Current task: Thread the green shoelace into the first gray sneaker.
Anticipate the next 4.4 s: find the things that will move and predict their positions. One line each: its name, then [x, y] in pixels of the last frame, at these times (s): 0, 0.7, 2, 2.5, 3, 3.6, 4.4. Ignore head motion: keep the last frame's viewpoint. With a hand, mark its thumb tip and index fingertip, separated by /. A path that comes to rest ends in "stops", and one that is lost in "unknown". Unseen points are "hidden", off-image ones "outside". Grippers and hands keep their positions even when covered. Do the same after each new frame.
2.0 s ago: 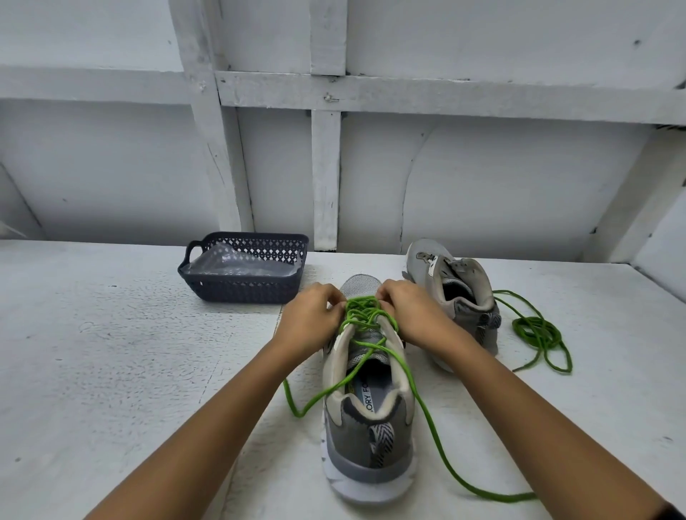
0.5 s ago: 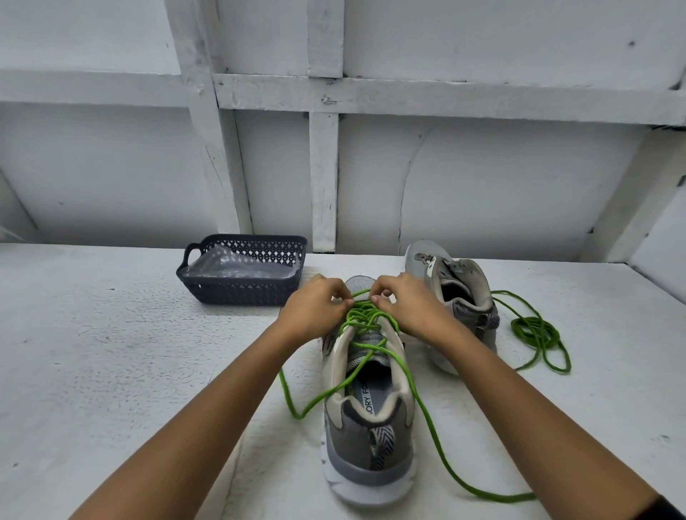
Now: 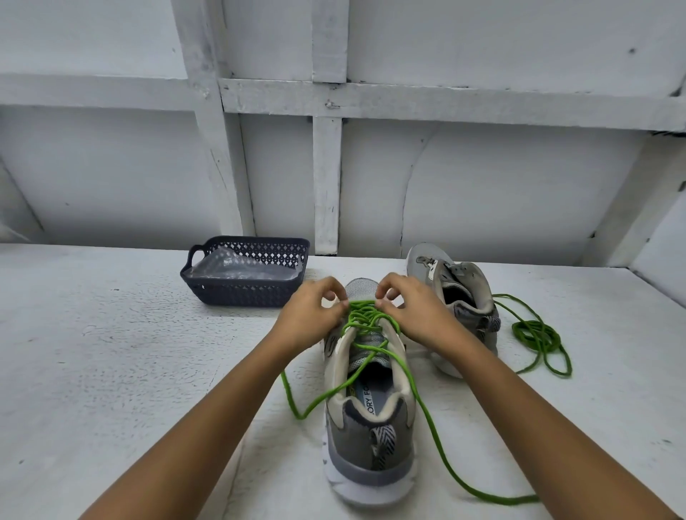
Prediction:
left hand: [349, 301]/[348, 301] [351, 301]/[351, 307] [347, 312]/[345, 326] [347, 310]/[355, 309] [360, 306]/[362, 315] [353, 297]/[355, 321] [364, 309]/[362, 318]
right hand: [375, 301]/[375, 299] [369, 302]/[368, 306] [382, 298]/[381, 310] [382, 301]/[373, 303] [375, 307]/[378, 320] [379, 298]/[389, 324] [375, 309]/[373, 314]

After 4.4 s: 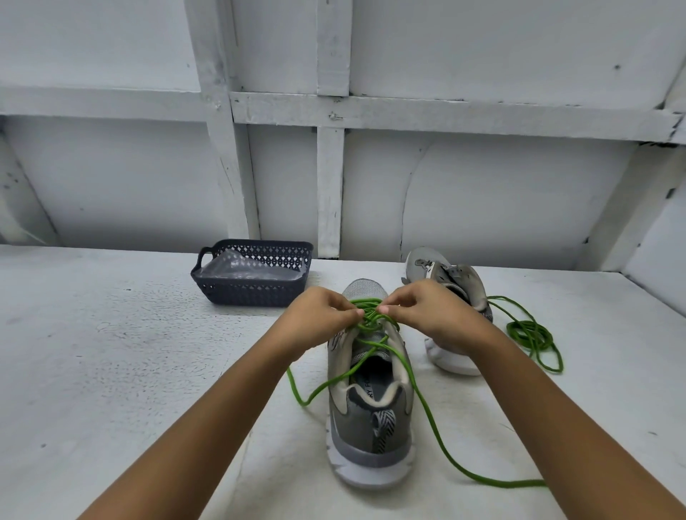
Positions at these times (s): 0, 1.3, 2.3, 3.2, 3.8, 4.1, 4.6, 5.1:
left hand: [365, 306]/[362, 315] [333, 306]/[332, 315] [310, 315]/[318, 320] [324, 335]/[306, 314] [376, 343]/[357, 334] [367, 347]/[362, 356] [336, 354]/[319, 363] [350, 343]/[364, 325]
right hand: [375, 306]/[373, 312] [401, 310]/[402, 316] [420, 323]/[418, 324] [405, 339]/[412, 318] [371, 347]/[383, 339] [388, 345]/[395, 356] [407, 349]/[414, 362] [366, 352]/[374, 328]

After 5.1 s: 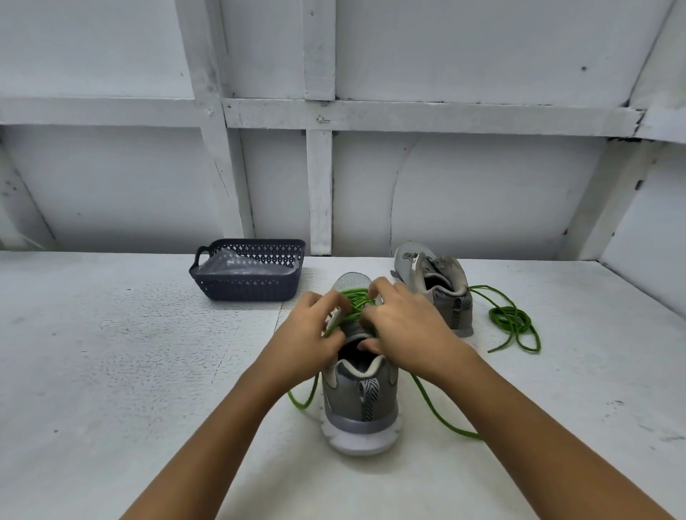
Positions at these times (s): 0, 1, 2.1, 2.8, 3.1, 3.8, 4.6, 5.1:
left hand: [340, 327]/[353, 310] [354, 312]/[343, 300] [355, 297]/[338, 312] [352, 285]/[353, 289] [348, 282]/[349, 280] [351, 285]/[352, 286] [323, 307]/[307, 328] [344, 273]/[360, 278]
right hand: [356, 335]/[363, 314] [365, 313]/[369, 309] [364, 265]/[360, 282] [355, 291]/[364, 283] [352, 287]/[362, 297] [392, 269]/[394, 286] [404, 298]/[409, 315] [374, 270]/[361, 264]

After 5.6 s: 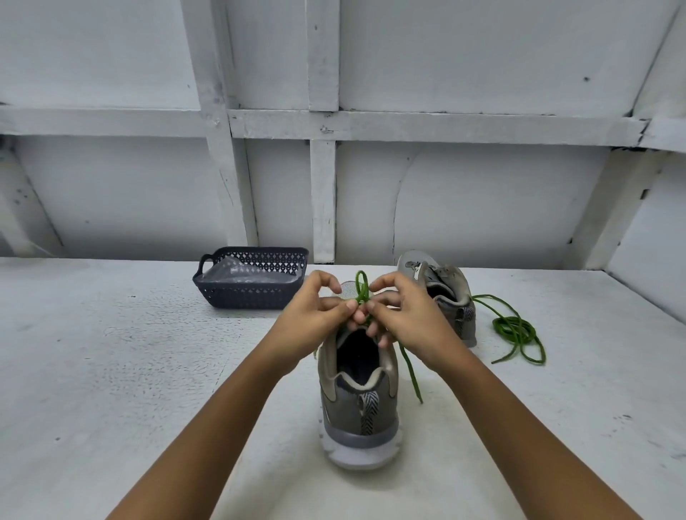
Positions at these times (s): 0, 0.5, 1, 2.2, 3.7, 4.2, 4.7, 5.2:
green shoelace: [361, 297] [361, 297] [368, 305] [354, 313] [349, 314] [357, 316] [357, 318] [330, 275]
left hand: [353, 303]/[345, 293] [363, 294]/[368, 280] [358, 294]/[353, 306] [284, 314]/[290, 319] [332, 332]/[327, 342] [362, 346]/[366, 352] [357, 339]/[346, 308] [339, 336]/[332, 330]
right hand: [368, 301]/[369, 292] [365, 286]/[360, 296] [376, 262]/[380, 293] [414, 314]/[410, 332] [367, 324]/[376, 332] [374, 338]/[368, 341] [367, 347]/[370, 352] [373, 318]/[381, 319]

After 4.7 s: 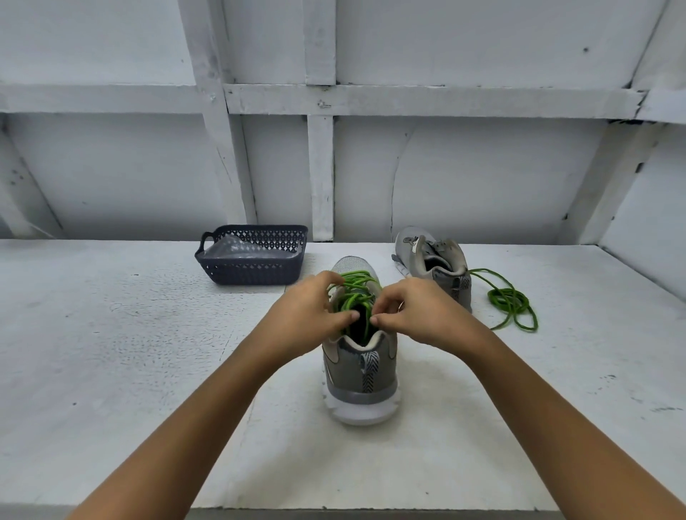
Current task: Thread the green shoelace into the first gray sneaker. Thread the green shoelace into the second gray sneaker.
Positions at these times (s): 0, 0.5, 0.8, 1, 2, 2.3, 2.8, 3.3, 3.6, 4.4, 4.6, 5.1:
gray sneaker: [360, 346] [360, 346] [360, 349] [356, 335] [354, 282] stops
gray sneaker: [437, 269] [437, 269] [437, 269] [437, 269] [437, 269] [449, 268] [474, 284] [472, 331] [464, 331] stops
green shoelace: [357, 294] [342, 249] stops
green shoelace: [509, 301] [509, 301] [509, 301] [509, 301] [509, 301] [509, 301] [509, 301] [509, 301] [497, 297] [512, 285] [510, 283] [494, 294]
left hand: [358, 307]/[348, 279] [341, 304]/[334, 299] [341, 291]/[341, 308] [334, 280]/[340, 306] [385, 217]/[386, 207] [422, 237]/[405, 235] [435, 251]/[442, 242] [432, 291]/[434, 277] [424, 266]/[426, 269] [499, 202]/[510, 221] [470, 188]/[473, 204] [393, 187]/[410, 186]
right hand: [368, 315]/[371, 319] [374, 287]/[381, 288] [375, 294]/[375, 290] [372, 280]/[366, 286] [414, 213]/[413, 208] [440, 239]/[447, 236] [454, 258]/[451, 269] [464, 284]/[458, 309] [503, 282]/[506, 291] [489, 173]/[495, 177] [490, 179]/[489, 190] [506, 296]/[509, 295]

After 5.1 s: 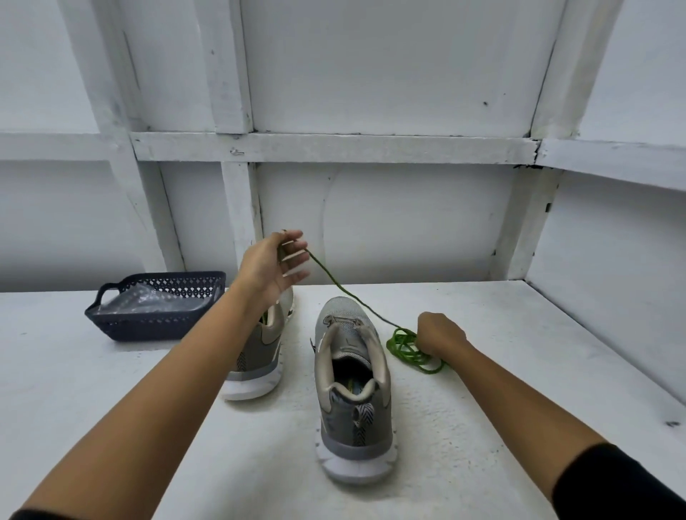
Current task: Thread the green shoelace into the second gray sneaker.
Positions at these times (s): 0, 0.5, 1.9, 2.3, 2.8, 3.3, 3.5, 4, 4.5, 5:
green shoelace: [403, 342] [350, 250] [382, 293] [360, 292] [336, 302] [356, 309] [371, 301] [343, 278] stops
left hand: [288, 235]/[304, 235] [327, 227]/[338, 235] [347, 266]/[352, 282] [324, 250]/[331, 266] [317, 249]/[324, 264] [324, 268]/[332, 288] [311, 289]/[318, 291] [323, 300]/[331, 298] [314, 309]/[314, 312] [324, 310]/[324, 311]
right hand: [424, 340]/[425, 340] [357, 214]/[358, 224] [359, 264]/[351, 264] [372, 247]/[369, 251] [335, 257]/[334, 287] [366, 270]/[363, 274] [410, 242]/[406, 242] [369, 306]/[366, 303] [369, 310]/[368, 309] [369, 309]/[374, 310]

